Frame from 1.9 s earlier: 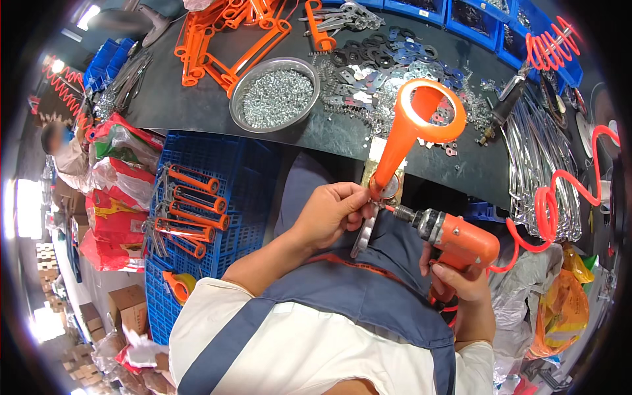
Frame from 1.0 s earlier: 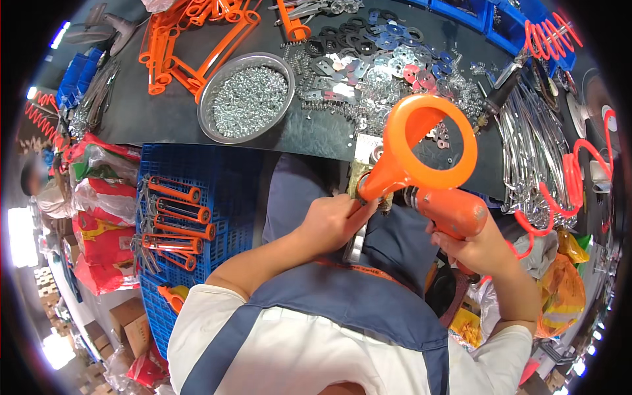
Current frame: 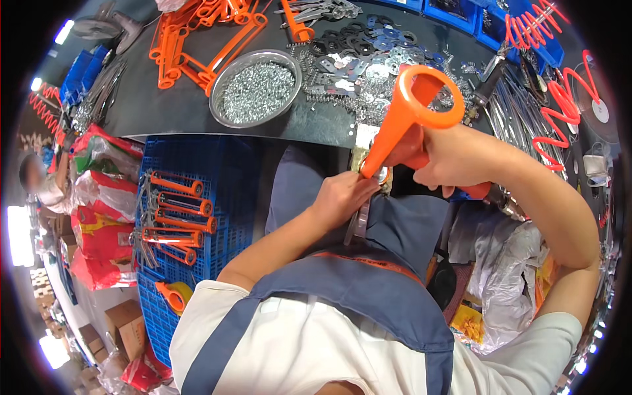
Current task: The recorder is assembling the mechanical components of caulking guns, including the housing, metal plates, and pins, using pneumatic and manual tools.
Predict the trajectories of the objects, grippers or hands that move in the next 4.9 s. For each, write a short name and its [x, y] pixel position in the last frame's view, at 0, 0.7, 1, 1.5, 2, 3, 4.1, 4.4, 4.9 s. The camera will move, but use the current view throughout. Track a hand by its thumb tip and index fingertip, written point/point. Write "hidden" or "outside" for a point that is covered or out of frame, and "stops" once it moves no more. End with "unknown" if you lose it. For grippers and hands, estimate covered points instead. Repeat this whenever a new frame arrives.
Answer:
orange caulking gun: [390, 136] [393, 142] [389, 141] [386, 141] [385, 140] [398, 146] stops
orange pistol-grip air screwdriver: [413, 150] [453, 224] [458, 223] [450, 225] [449, 225] [448, 216] [445, 230] stops
left hand: [372, 193]/[375, 183] [339, 182]/[353, 186] [337, 190]/[345, 197] [345, 183]/[351, 199] [351, 185]/[364, 204] [348, 193]/[356, 198] [334, 142]/[333, 142] [322, 165]/[331, 163] [338, 184]/[348, 183]
right hand: [428, 174]/[428, 171] [434, 256]/[428, 228] [434, 258]/[430, 225] [426, 259]/[422, 227] [430, 258]/[424, 223] [432, 251]/[425, 218] [424, 254]/[420, 229] [424, 256]/[420, 233] [420, 253]/[417, 225]

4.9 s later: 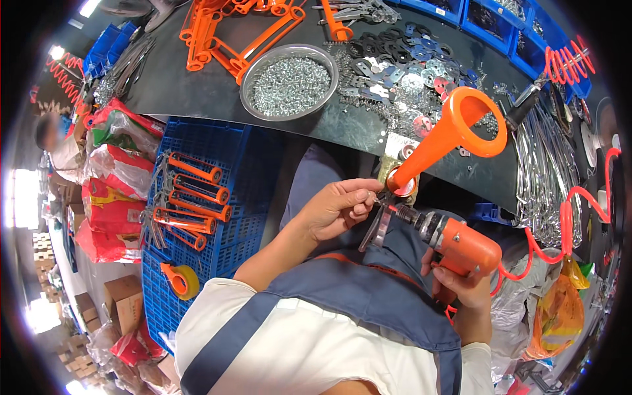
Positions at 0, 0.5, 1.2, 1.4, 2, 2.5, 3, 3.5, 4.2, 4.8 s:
orange caulking gun: [427, 154] [424, 153] [428, 157] [432, 162] [417, 149] [408, 161] [396, 152] [211, 174] [409, 178] [414, 153]
orange pistol-grip air screwdriver: [466, 248] [464, 242] [469, 218] [461, 200] [495, 186] [505, 171] [515, 179] stops
left hand: [365, 188]/[374, 189] [366, 190]/[372, 200] [398, 202]/[392, 164] [404, 204]/[400, 167] [395, 194]/[383, 151] [401, 204]/[428, 112] [412, 191]/[417, 166] [140, 198]/[194, 134] [410, 201]/[416, 173] [415, 189]/[416, 165]
right hand: [436, 269]/[436, 240] [434, 266]/[433, 242] [455, 247]/[457, 211] [457, 238]/[451, 198] [488, 216]/[485, 204] [498, 186]/[507, 164] [368, 207]/[364, 201] [392, 248]/[393, 239] [398, 158]/[408, 145] [443, 153]/[452, 132]

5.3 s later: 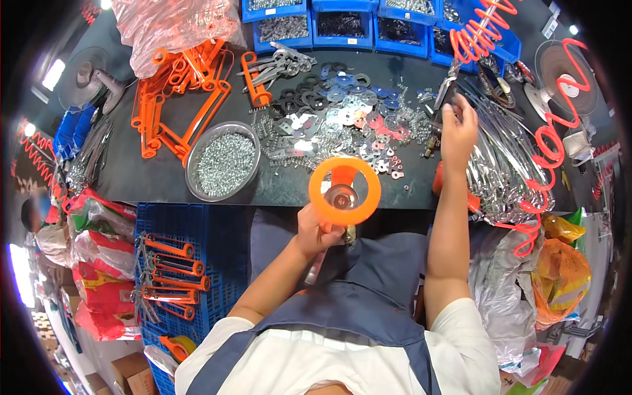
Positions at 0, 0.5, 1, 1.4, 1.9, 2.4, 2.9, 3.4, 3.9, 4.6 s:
orange caulking gun: [336, 205] [336, 194] [334, 190] [342, 176] [346, 179] [346, 180] [317, 181] [228, 222] [168, 271] [171, 274]
black straight air driver: [449, 104] [473, 146] [448, 153] [435, 151] [445, 29] [349, 36] [440, 112] [435, 96] stops
silver caulking gun handle: hidden hidden hidden hidden hidden hidden hidden hidden [278, 62] [305, 56]
left hand: [341, 228]/[337, 193] [341, 222]/[339, 189] [345, 216]/[346, 194] [357, 196]/[354, 175] [353, 187]/[355, 173] [353, 189]/[354, 172] [335, 213]/[340, 196] [181, 212]/[217, 182] [156, 275]/[152, 262] [217, 240]/[212, 226]
right hand: [449, 102]/[453, 100] [489, 141]/[463, 101] [424, 151]/[436, 138] [406, 153]/[412, 144] [386, 26]/outside [303, 83]/[314, 63] [428, 127]/[434, 127] [299, 229]/[298, 180] [322, 114]/[320, 107] [349, 68]/[346, 61]

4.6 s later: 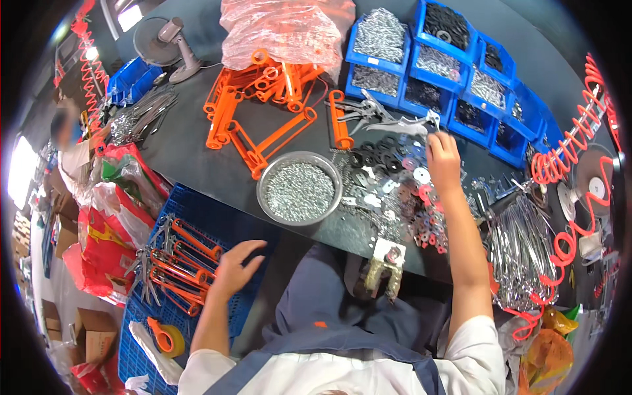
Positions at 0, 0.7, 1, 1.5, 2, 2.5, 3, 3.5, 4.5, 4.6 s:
silver caulking gun handle: [407, 125] [375, 298] [363, 281] [389, 227] [409, 214] [413, 212] [405, 284] [351, 279] [371, 302] [372, 302]
small metal drive plate: hidden hidden [431, 207] [416, 220] [424, 201] [434, 204] [405, 257] hidden hidden hidden
left hand: [260, 259]/[261, 243] [375, 292]/[381, 256] [364, 278]/[361, 241] [410, 219]/[409, 215] [422, 206]/[421, 197] [410, 208]/[409, 186] [397, 264]/[398, 245] [354, 254]/[354, 246] [373, 268]/[377, 260] [375, 268]/[378, 258]
right hand: [430, 145]/[430, 139] [450, 224]/[450, 221] [431, 211]/[431, 201] [421, 218]/[415, 219] [426, 207]/[423, 205] [438, 208]/[441, 201] [408, 262]/[416, 258] [393, 230]/[392, 223] [391, 288]/[391, 275] [388, 291]/[390, 276]

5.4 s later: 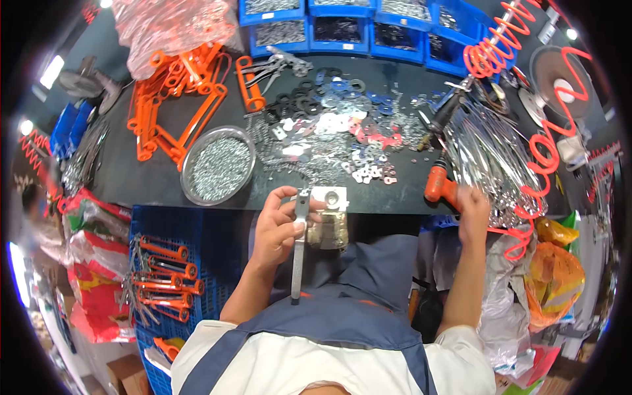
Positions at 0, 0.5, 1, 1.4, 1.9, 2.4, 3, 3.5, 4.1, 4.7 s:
silver caulking gun handle: [300, 235] [311, 233] [285, 214] [327, 212] [313, 245] [312, 225] [325, 234] [316, 248] [334, 245] [342, 245]
metal push rod: [476, 197] [343, 238] [345, 257] [362, 261] [353, 263] [345, 261] [348, 265] [335, 270] [350, 277] [356, 269]
small metal spring: hidden hidden hidden hidden hidden hidden hidden hidden [297, 157] [348, 207]
left hand: [306, 225]/[300, 191] [306, 223]/[296, 192] [305, 237]/[306, 205] [296, 249]/[299, 220] [319, 272]/[337, 241] [325, 231]/[329, 223] [332, 247]/[333, 236] [320, 255]/[319, 251] [338, 253]/[342, 249] [349, 253]/[353, 243]
right hand: [454, 194]/[455, 195] [361, 255]/[356, 239] [339, 250]/[330, 245] [338, 225]/[339, 217] [361, 211]/[364, 205] [391, 192]/[389, 186] [345, 237]/[339, 220] [332, 190]/[327, 183] [297, 158]/[302, 150] [350, 213]/[344, 197]

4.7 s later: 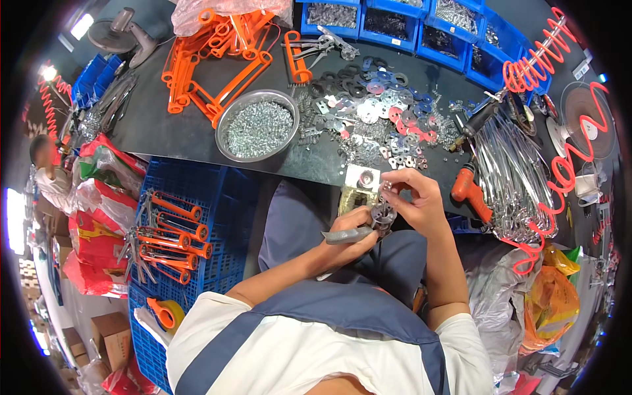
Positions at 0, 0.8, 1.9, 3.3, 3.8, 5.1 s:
silver caulking gun handle: [363, 229] [329, 220] [361, 233] [361, 230] [368, 228] [351, 246]
metal push rod: [380, 252] [367, 250] hidden hidden hidden hidden
orange caulking gun frame: [241, 81] [241, 81] [241, 81] [241, 81] [248, 78] [367, 184]
black ring washer: hidden hidden [375, 96] [360, 202] [360, 202] hidden
round silver metal plate: hidden hidden hidden [389, 100] [408, 108] [387, 204]
left hand: [376, 234]/[381, 225] [353, 213]/[362, 189] [357, 239]/[372, 207] [357, 210]/[353, 179] [246, 95]/[239, 92] [359, 226]/[362, 196]
right hand: [387, 194]/[384, 176] [410, 185]/[413, 160] [384, 106]/[381, 108] [388, 114]/[394, 109] [407, 108]/[410, 104] [399, 210]/[402, 205]

